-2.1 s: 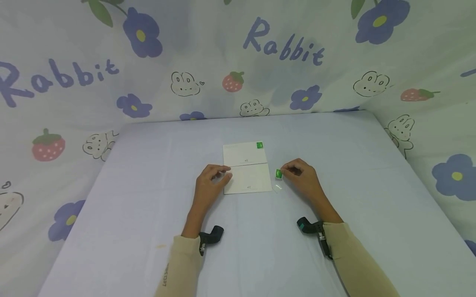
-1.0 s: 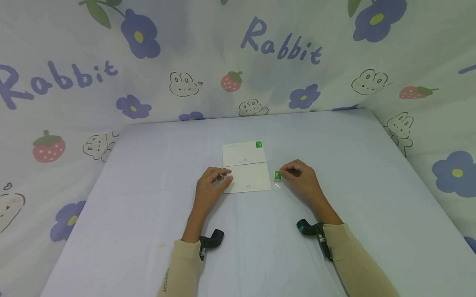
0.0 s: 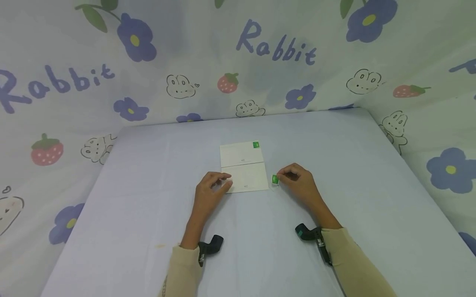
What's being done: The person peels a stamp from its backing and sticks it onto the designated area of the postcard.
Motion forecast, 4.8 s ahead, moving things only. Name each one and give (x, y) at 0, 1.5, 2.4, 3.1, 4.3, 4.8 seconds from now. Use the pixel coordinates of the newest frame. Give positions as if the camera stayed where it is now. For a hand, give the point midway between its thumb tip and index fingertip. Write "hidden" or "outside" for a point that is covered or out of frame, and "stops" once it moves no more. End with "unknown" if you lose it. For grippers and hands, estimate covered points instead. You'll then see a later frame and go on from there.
green postage stamp: (275, 179) (275, 184) (274, 189) (272, 193) (270, 196) (269, 197)
left hand: (223, 180) (232, 188) (238, 192) (241, 194) (248, 198) (250, 200)
right hand: (271, 177) (271, 182) (269, 186) (268, 191) (265, 195) (265, 196)

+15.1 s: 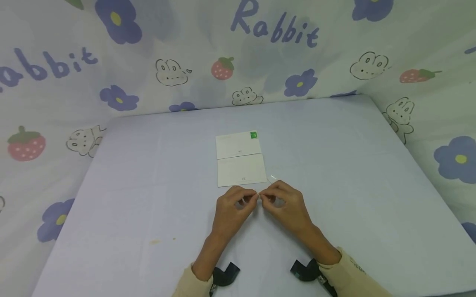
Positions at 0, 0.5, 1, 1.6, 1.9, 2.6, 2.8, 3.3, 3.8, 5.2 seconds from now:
clear stamp backing film: hidden (262, 193) (271, 183) (278, 177) (280, 176) (279, 179) (279, 179) hidden hidden hidden
left hand: (248, 197) (248, 197) (247, 196) (246, 197) (246, 197) (246, 198) (246, 199) (245, 198) (247, 199) (241, 190)
right hand: (254, 198) (259, 193) (270, 183) (277, 176) (278, 175) (278, 178) (278, 177) (263, 187) (259, 194) (259, 193)

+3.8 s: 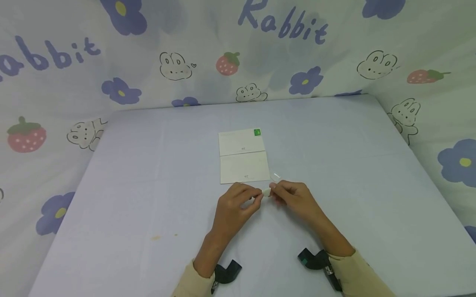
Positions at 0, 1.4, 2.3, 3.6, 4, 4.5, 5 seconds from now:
green postage stamp: (266, 193) (267, 190) (267, 189) (267, 187) (267, 186) (268, 177) (269, 171)
left hand: (252, 196) (247, 188) (230, 177) (216, 173) (217, 174) unknown
right hand: (264, 192) (264, 191) (264, 191) (265, 189) (265, 188) (266, 179) (266, 171)

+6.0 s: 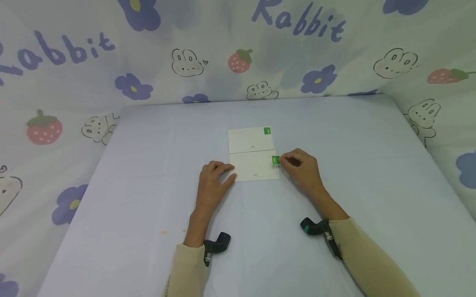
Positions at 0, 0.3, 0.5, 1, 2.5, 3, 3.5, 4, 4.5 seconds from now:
right hand: (273, 160) (272, 158) (271, 157) (269, 155) (272, 148) (268, 154) (264, 160) (270, 151) (264, 159)

